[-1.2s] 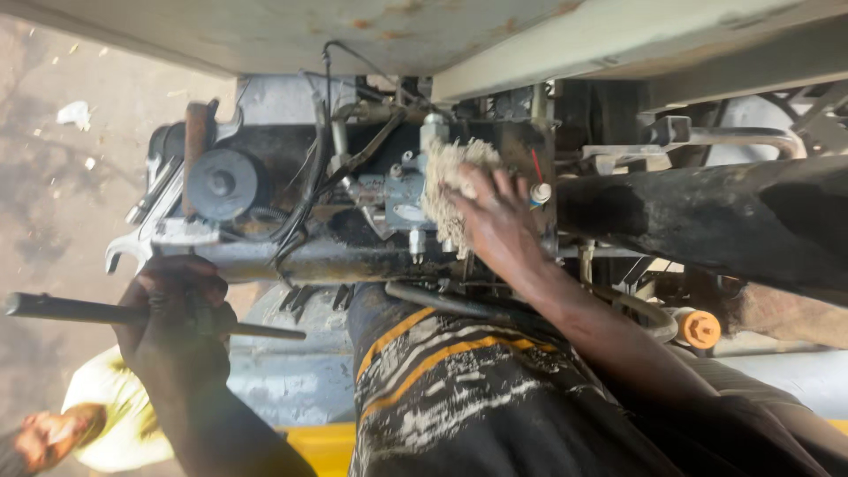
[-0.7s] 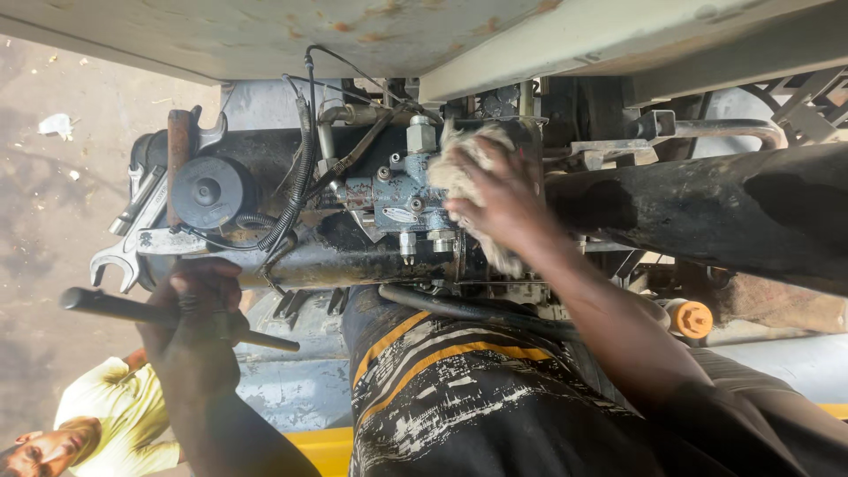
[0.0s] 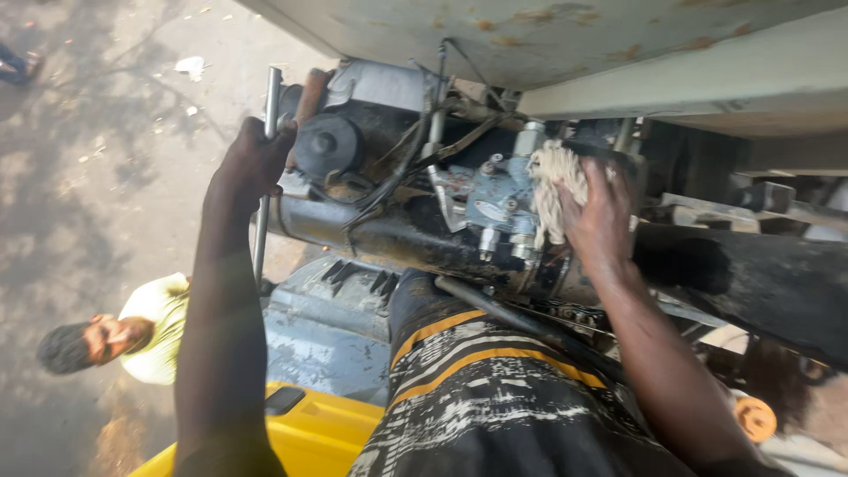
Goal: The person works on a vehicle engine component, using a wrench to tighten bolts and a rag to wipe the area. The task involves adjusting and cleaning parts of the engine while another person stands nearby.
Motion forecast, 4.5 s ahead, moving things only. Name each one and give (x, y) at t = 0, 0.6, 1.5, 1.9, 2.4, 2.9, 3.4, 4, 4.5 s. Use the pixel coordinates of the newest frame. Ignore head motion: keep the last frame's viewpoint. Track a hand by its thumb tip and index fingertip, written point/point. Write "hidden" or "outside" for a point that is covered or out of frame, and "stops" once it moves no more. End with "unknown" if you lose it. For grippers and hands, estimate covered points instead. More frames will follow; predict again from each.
off-white cotton rag: (554, 188) (561, 168) (466, 279) (539, 250) (654, 289) (634, 293) (615, 304) (591, 222) (634, 245)
T-handle socket wrench: (266, 172) (360, 176) (408, 144) (347, 153) (370, 181) (386, 185) (424, 176) stops
bundle of black hoses and cables: (400, 166) (400, 166) (437, 186) (528, 141) (651, 189) (631, 193) (582, 220) (576, 257) (570, 289)
left hand: (287, 132)/(263, 147) (378, 177)/(350, 185) (461, 138)/(436, 151) (378, 104)/(371, 124) (390, 151)/(378, 151) (396, 145)/(368, 141) (534, 197)/(600, 185) (567, 180)/(585, 161) (598, 244)/(613, 224)
right hand: (550, 186)/(573, 163) (576, 166)/(597, 152) (444, 238)/(431, 198) (521, 180)/(489, 177) (657, 202)/(584, 185) (634, 208)/(578, 189) (586, 237)/(557, 232) (574, 257)/(610, 199) (634, 247)/(656, 220)

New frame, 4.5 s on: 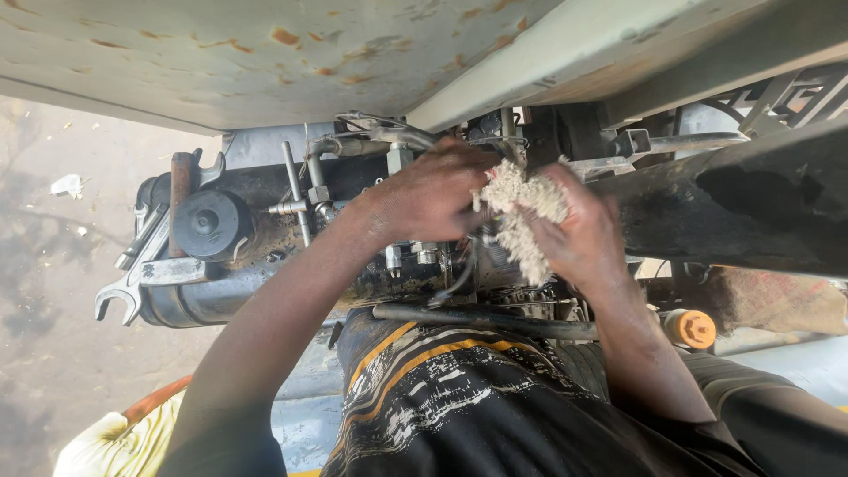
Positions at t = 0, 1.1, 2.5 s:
off-white cotton rag: (522, 212) (511, 209) (605, 148)
bundle of black hoses and cables: (461, 265) (401, 179) (505, 193)
left hand: (488, 220)/(496, 199) (469, 239)/(469, 224) (485, 222)/(480, 208)
right hand: (523, 214)/(532, 186) (535, 175)/(535, 156) (627, 137)/(642, 109)

